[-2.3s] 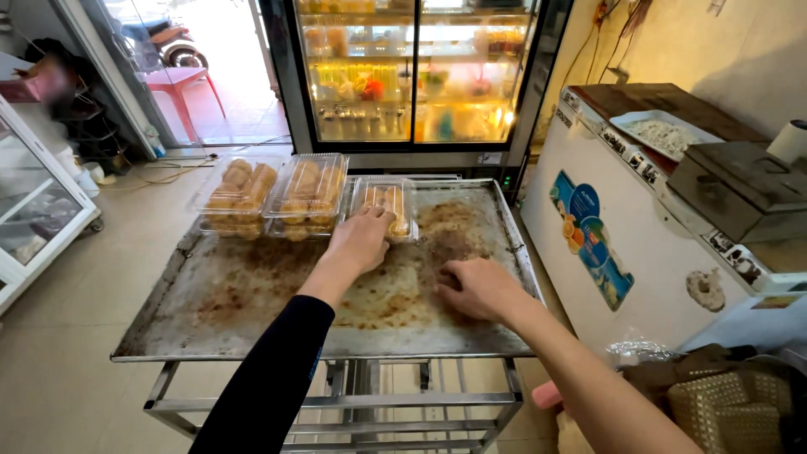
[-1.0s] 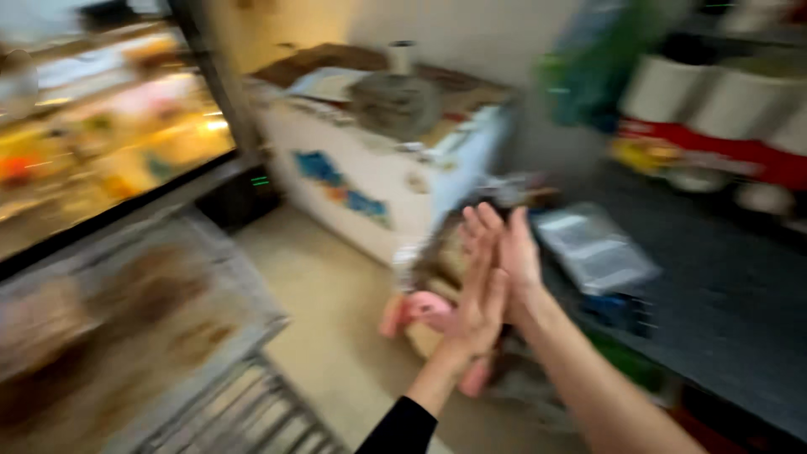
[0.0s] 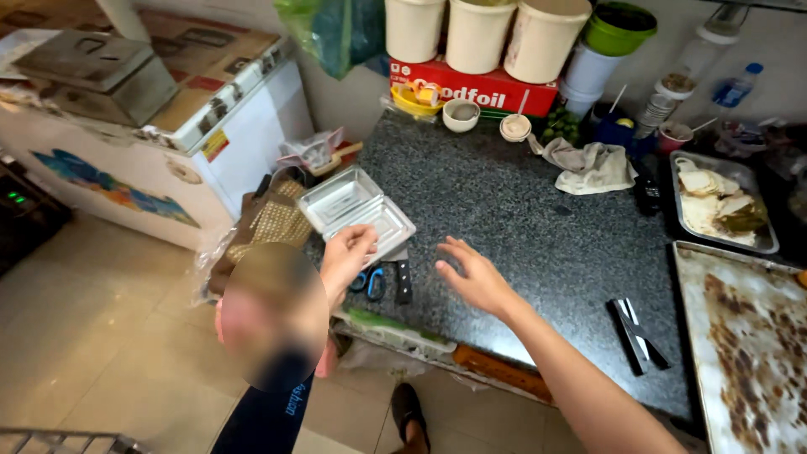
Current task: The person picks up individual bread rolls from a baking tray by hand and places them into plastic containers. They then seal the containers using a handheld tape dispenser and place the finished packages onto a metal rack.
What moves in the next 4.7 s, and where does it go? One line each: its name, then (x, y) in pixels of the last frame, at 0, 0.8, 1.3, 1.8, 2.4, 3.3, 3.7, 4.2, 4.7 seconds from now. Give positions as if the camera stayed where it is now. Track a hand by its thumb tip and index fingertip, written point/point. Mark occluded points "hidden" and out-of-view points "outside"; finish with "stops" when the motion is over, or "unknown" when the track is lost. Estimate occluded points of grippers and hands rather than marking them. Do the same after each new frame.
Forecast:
clear plastic clamshell container: (357, 212) (370, 200) (369, 196) (371, 184) (370, 125) (579, 182) (616, 207) (638, 214) (646, 214)
stack of open clear containers: (357, 214) (357, 214) (357, 214) (373, 221) (383, 231) (334, 209) stops
black handheld stapler: (637, 335) (637, 335) (637, 335) (637, 335) (637, 335) (637, 335) (634, 289) (666, 278) (665, 299)
left hand: (372, 232)/(376, 231) (407, 242)/(400, 235) (403, 224)/(401, 229) (394, 187)/(396, 189) (371, 135)/(372, 140) (564, 223)/(579, 217) (602, 246)/(616, 245) (621, 252)/(632, 253) (655, 258)/(653, 252)
right hand: (438, 266)/(440, 243) (444, 218)/(443, 214) (430, 223)/(431, 224) (404, 238)/(396, 219) (402, 241)/(396, 222) (631, 196)/(612, 200) (638, 294)/(652, 258) (672, 276)/(693, 258) (713, 254)/(722, 254)

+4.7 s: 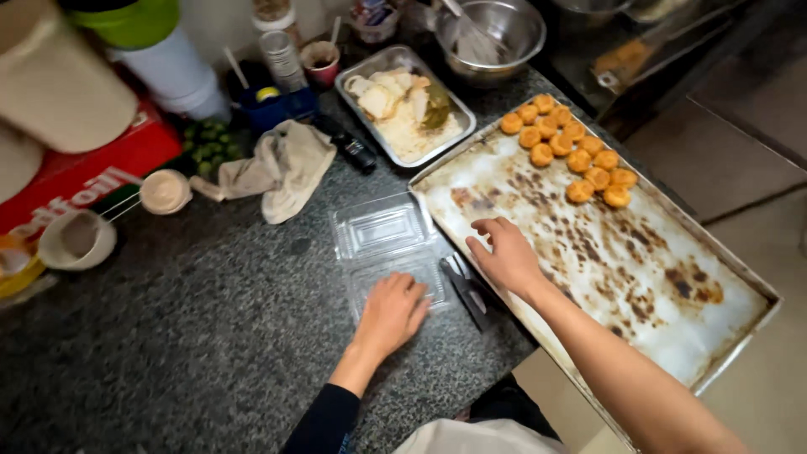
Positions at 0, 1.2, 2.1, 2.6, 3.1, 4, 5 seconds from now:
clear plastic clamshell container: (388, 256) (410, 241) (389, 237) (402, 233) stops
small golden bread roll: (579, 192) (561, 183) (355, 218) (364, 222) (374, 226) stops
small golden bread roll: (596, 179) (596, 179) (596, 179) (596, 179) (589, 197) (470, 171) (393, 218)
left hand: (431, 305)/(425, 295) (474, 206)/(470, 199) (343, 230)/(339, 221) (390, 199)/(388, 192) (521, 212)/(522, 206) (412, 188)/(410, 180) (358, 196)/(357, 191)
right hand: (469, 242)/(475, 227) (562, 181)/(578, 173) (358, 222)/(363, 212) (438, 184)/(439, 178) (599, 195)/(608, 187) (474, 171)/(476, 157) (395, 200)/(395, 182)

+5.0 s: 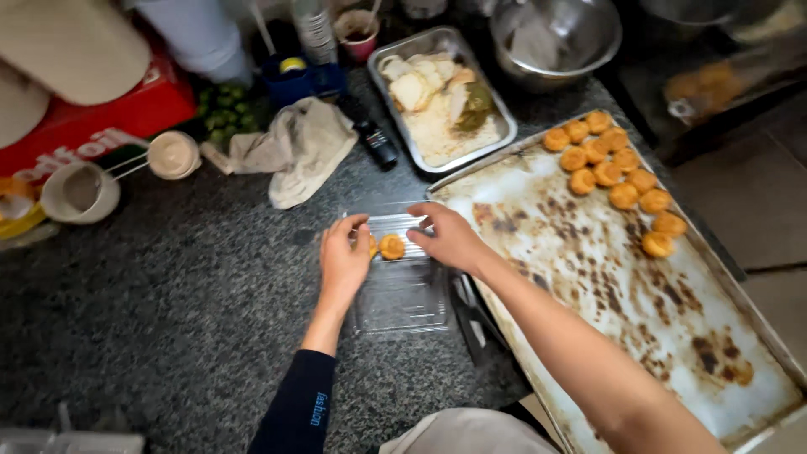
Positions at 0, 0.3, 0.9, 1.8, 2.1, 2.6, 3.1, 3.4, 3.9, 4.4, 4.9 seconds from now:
clear plastic clamshell container: (398, 271) (398, 271) (398, 271) (398, 271) (398, 271) (398, 271) (398, 271) (398, 271) (398, 271) (398, 271) (382, 250)
small golden bread roll: (657, 243) (657, 243) (653, 247) (437, 230) (425, 238) (432, 261) (439, 286) stops
small golden bread roll: (670, 224) (670, 224) (670, 224) (670, 224) (670, 224) (670, 224) (650, 239) (658, 248) (548, 201) (382, 197) (355, 210)
left hand: (365, 226)/(365, 219) (473, 234)/(475, 225) (544, 256)/(542, 247) (384, 232)/(385, 225) (381, 232)/(381, 224) (446, 233)/(446, 227) (548, 258)/(547, 250) (548, 263)/(545, 255) (451, 232)/(449, 224) (335, 231)/(325, 215) (339, 240)/(331, 223)
right hand: (408, 235)/(411, 211) (543, 229)/(549, 214) (644, 241)/(667, 242) (431, 230)/(436, 209) (419, 244)/(424, 224) (521, 221)/(523, 209) (646, 245)/(673, 228) (650, 250)/(678, 239) (542, 199)/(558, 194) (366, 199)/(391, 183) (337, 212)/(353, 197)

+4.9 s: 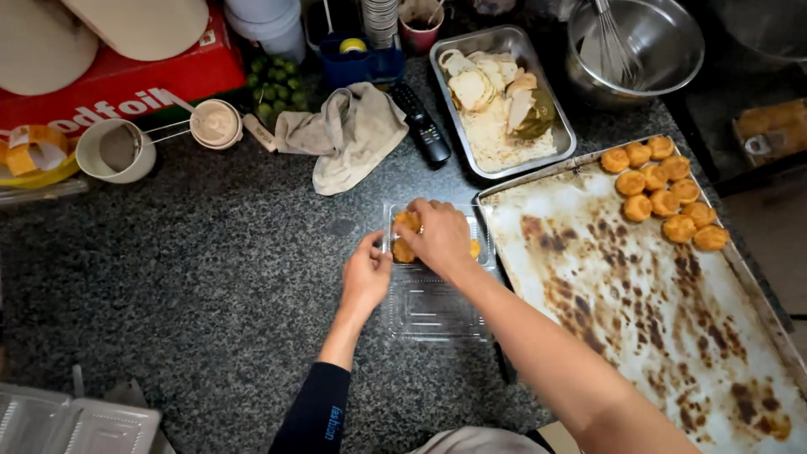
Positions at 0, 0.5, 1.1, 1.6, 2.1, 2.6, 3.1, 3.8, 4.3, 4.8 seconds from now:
small golden bread roll: (630, 183) (630, 183) (630, 183) (663, 195) (601, 183) (438, 215) (427, 219) (426, 220) (430, 221) (472, 292)
left hand: (388, 255)/(380, 235) (401, 250)/(391, 229) (550, 253)/(546, 239) (558, 231)/(554, 218) (476, 215)/(472, 203) (387, 236)/(382, 221) (387, 233)/(384, 219) (387, 233)/(382, 220) (388, 234)/(383, 219) (512, 256)/(509, 238)
right hand: (397, 228)/(415, 214) (459, 223)/(468, 214) (664, 222)/(684, 209) (650, 201)/(669, 190) (588, 185)/(610, 170) (429, 220)/(443, 205) (424, 228)/(437, 212) (419, 225)/(435, 208) (428, 224)/(445, 207) (636, 261)/(651, 245)

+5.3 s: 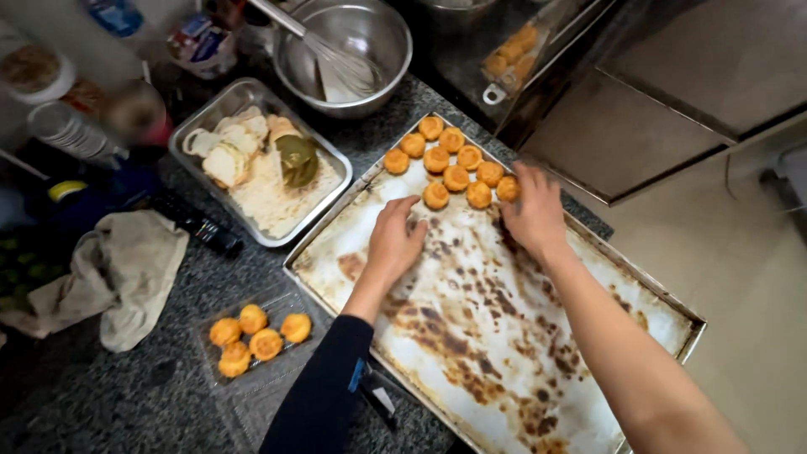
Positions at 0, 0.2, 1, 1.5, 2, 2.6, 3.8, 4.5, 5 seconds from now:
clear plastic clamshell container: (271, 372) (271, 372) (271, 372) (271, 372) (271, 372) (271, 372) (177, 353) (196, 391) (173, 451)
black handheld stapler: (378, 401) (378, 401) (378, 401) (378, 401) (378, 401) (378, 401) (378, 401) (318, 340) (324, 329)
small golden bread roll: (508, 188) (510, 197) (477, 221) (405, 211) (306, 238) (316, 233) stops
small golden bread roll: (435, 195) (442, 197) (430, 212) (380, 216) (269, 250) (278, 243) (293, 244) stops
left hand: (425, 222)/(417, 196) (448, 215)/(438, 179) (419, 226)/(435, 192) (385, 234)/(374, 200) (250, 280)/(232, 245) (233, 270)/(219, 233) (230, 326)/(230, 313) (233, 434)/(237, 417) outside
right hand: (507, 205)/(518, 163) (503, 208)/(515, 173) (477, 235)/(476, 203) (395, 226)/(395, 196) (258, 276)/(258, 243) (270, 263)/(263, 229) (283, 260)/(304, 257) (327, 362)/(336, 326) (338, 347)/(351, 315)

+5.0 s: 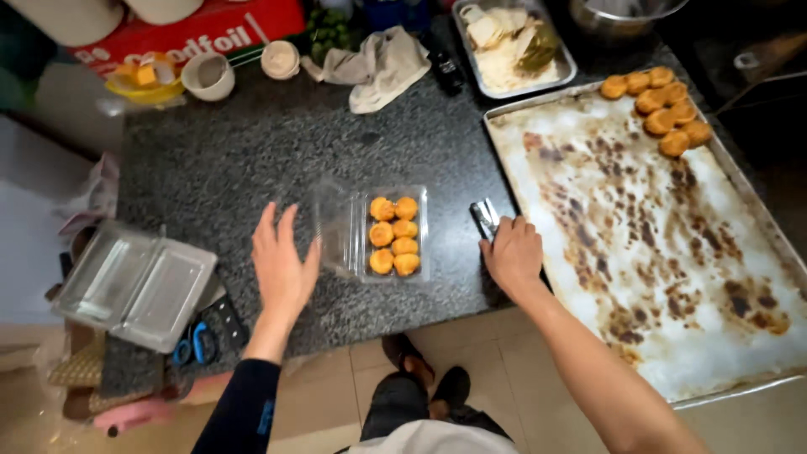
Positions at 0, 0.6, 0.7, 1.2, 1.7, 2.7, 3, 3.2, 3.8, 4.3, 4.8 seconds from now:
clear plastic clamshell container: (372, 233) (373, 260) (388, 264) (457, 314) (452, 312) (447, 309) (429, 286) (434, 272) (431, 267) stops
black handheld stapler: (487, 222) (500, 297) (506, 312) (508, 362) (486, 360) (472, 344) (499, 336) (523, 325) (521, 304) (500, 335) (475, 342)
left hand: (318, 245)/(297, 212) (389, 268)/(377, 230) (399, 277)/(394, 237) (453, 320)/(464, 290) (451, 319)/(460, 291) (449, 316)/(459, 290) (444, 294)/(442, 262) (432, 277)/(427, 244) (427, 309)/(425, 316) (451, 313)/(451, 324) (447, 308)/(448, 320)
right hand: (480, 248)/(503, 229) (532, 271)/(489, 278) (538, 292)/(489, 303) (521, 345)/(502, 372) (494, 348)/(495, 382) (482, 338)/(490, 371) (485, 337)/(491, 359) (508, 314)/(498, 310) (506, 300)/(504, 308) (516, 315)/(498, 346) (485, 325)/(486, 362)

